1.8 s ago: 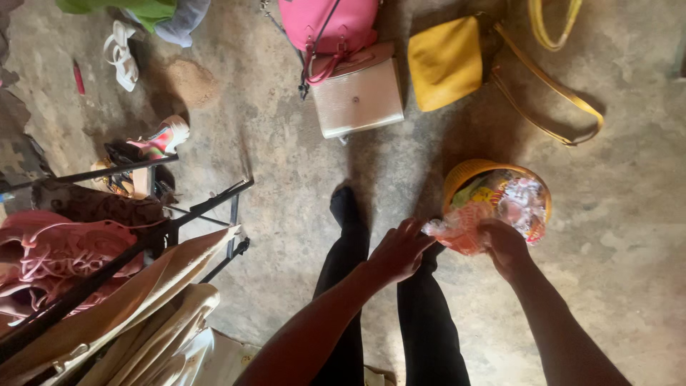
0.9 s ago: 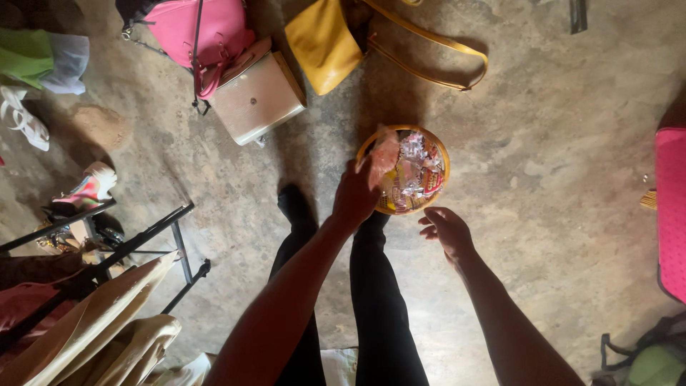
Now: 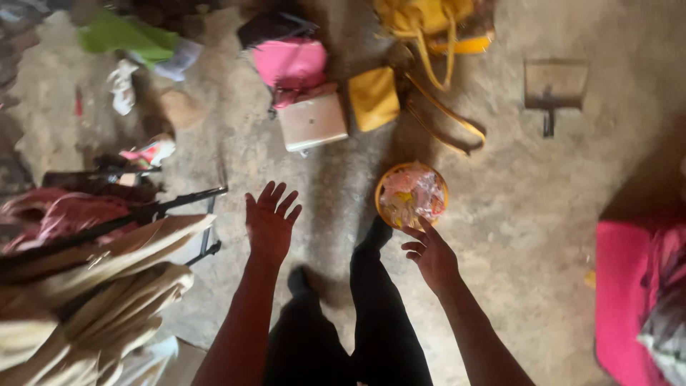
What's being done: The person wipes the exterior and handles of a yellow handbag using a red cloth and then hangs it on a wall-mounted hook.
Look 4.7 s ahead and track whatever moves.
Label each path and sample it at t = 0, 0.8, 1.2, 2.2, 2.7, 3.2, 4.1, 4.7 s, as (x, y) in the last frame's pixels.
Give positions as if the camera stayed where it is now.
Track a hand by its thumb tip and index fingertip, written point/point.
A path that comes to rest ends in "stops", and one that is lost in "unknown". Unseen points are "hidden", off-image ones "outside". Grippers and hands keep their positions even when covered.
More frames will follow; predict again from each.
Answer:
red cloth: hidden outside outside outside outside outside (314, 383) outside
left hand: (247, 196)/(273, 183) outside outside outside outside outside outside outside
right hand: (429, 228)/(418, 218) outside outside outside outside outside outside outside

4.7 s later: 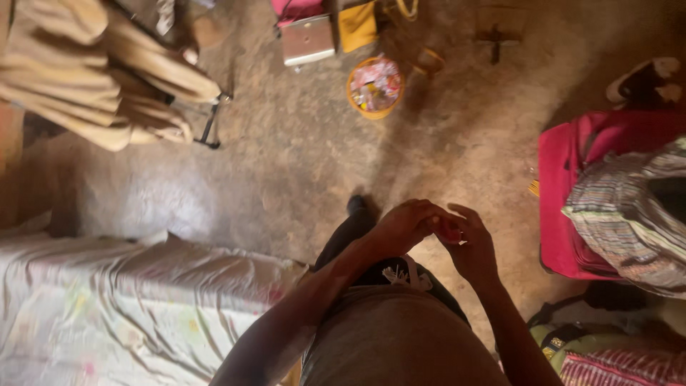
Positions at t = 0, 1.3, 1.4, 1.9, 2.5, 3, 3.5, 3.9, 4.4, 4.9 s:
red cloth: (448, 229) (544, 78) (566, 60) (583, 12) (630, 8) (654, 37) (635, 21) (655, 13) (634, 13) (591, 29)
metal dustpan with black handle: (498, 25) (498, 25) (498, 25) (498, 25) (498, 25) (498, 25) (498, 25) (538, 22) (530, 14) (423, 81)
left hand: (435, 229)/(447, 216) outside outside outside outside outside (536, 22)/(532, 27) (544, 25)/(541, 27) (542, 2)/(541, 0) (464, 54)/(466, 53)
right hand: (435, 228)/(442, 210) outside outside outside outside outside outside outside outside outside

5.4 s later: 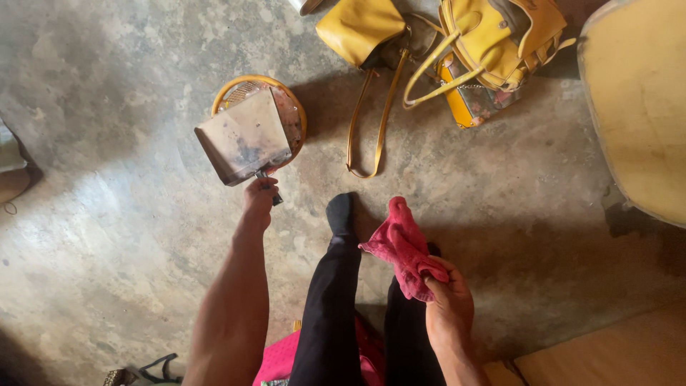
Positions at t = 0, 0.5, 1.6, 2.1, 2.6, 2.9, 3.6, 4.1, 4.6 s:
red cloth: (404, 250) (412, 251) outside outside outside outside outside outside outside
metal dustpan with black handle: (244, 137) (269, 163) stops
left hand: (278, 189)/(275, 182) (300, 201)/(296, 193) outside outside outside outside outside outside outside
right hand: (428, 277)/(432, 259) (441, 267)/(436, 255) outside outside outside outside outside outside outside

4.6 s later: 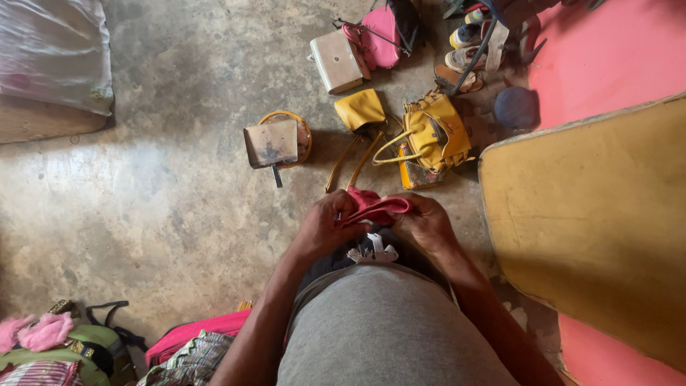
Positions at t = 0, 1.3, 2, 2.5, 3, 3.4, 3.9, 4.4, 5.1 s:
red cloth: (374, 209) (364, 194) (375, 194) (372, 203) (369, 211) (387, 210) (443, 188) (469, 172) (431, 164)
left hand: (367, 229)/(341, 220) (336, 181)/(348, 177) (343, 195)/(316, 152) (349, 206)/(350, 197) (349, 198)/(347, 190) (377, 186)/(373, 172) (427, 170)/(423, 158) (396, 183)/(395, 180) (371, 151)/(364, 139)
right hand: (394, 213)/(388, 200) (388, 208)/(379, 180) (402, 189)/(399, 163) (378, 218)/(380, 195) (377, 223)/(376, 204) (398, 216)/(400, 209) (461, 196)/(453, 184) (480, 171)/(477, 172) (438, 164)/(437, 168)

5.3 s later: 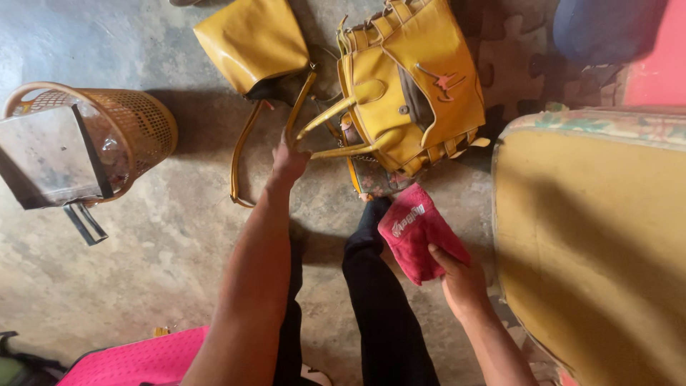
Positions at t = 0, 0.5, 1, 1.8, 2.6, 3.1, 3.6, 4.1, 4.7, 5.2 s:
red cloth: (420, 233) (419, 238) (406, 226) (419, 259) outside hidden hidden hidden hidden hidden
large yellow handbag with two handles: (413, 86) (412, 102) (405, 83) (433, 110) outside outside outside outside hidden hidden
left hand: (311, 154)/(288, 129) (348, 173)/(342, 177) (299, 148)/(292, 147) (363, 165)/(356, 188) outside unknown
right hand: (436, 249)/(434, 237) (430, 249)/(429, 240) (419, 241)/(419, 228) (434, 273)/(432, 260) outside unknown

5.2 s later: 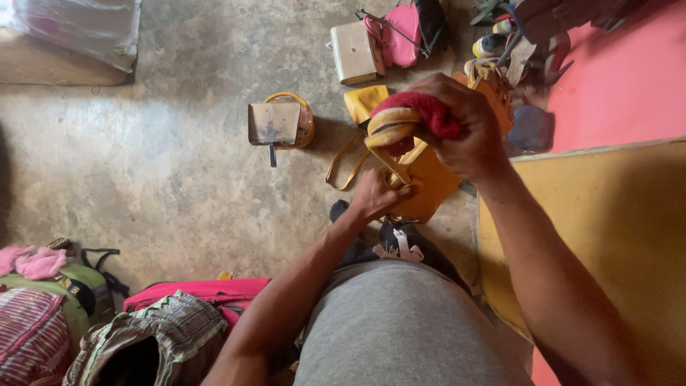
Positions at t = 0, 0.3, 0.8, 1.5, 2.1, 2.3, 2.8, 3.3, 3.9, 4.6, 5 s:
red cloth: (416, 113) (405, 100) (475, 79) (409, 139) (408, 134) (436, 99) (458, 125) (389, 125) (401, 70) (459, 48) (408, 90)
large yellow handbag with two handles: (434, 172) (416, 163) (403, 133) (391, 113) (393, 120) (393, 126) (395, 122) (405, 120) (421, 134) (408, 124) (406, 123)
left hand: (417, 190)/(409, 180) (407, 176)/(402, 164) (367, 162)/(378, 158) (364, 146)/(375, 146) (370, 150)/(378, 147) (376, 155)/(380, 151) (378, 153)/(382, 147) (377, 153)/(387, 148) (397, 165)/(402, 153) (389, 165)/(393, 141) (386, 154)/(391, 144)
right hand: (400, 133)/(405, 100) (389, 120)/(391, 81) (490, 100)/(490, 87) (387, 190)/(387, 156) (399, 179)/(394, 150) (425, 121)/(425, 100) (516, 116)/(476, 101) (381, 171)/(375, 143) (393, 110)/(393, 82) (455, 80)/(454, 45) (417, 129)/(405, 106)

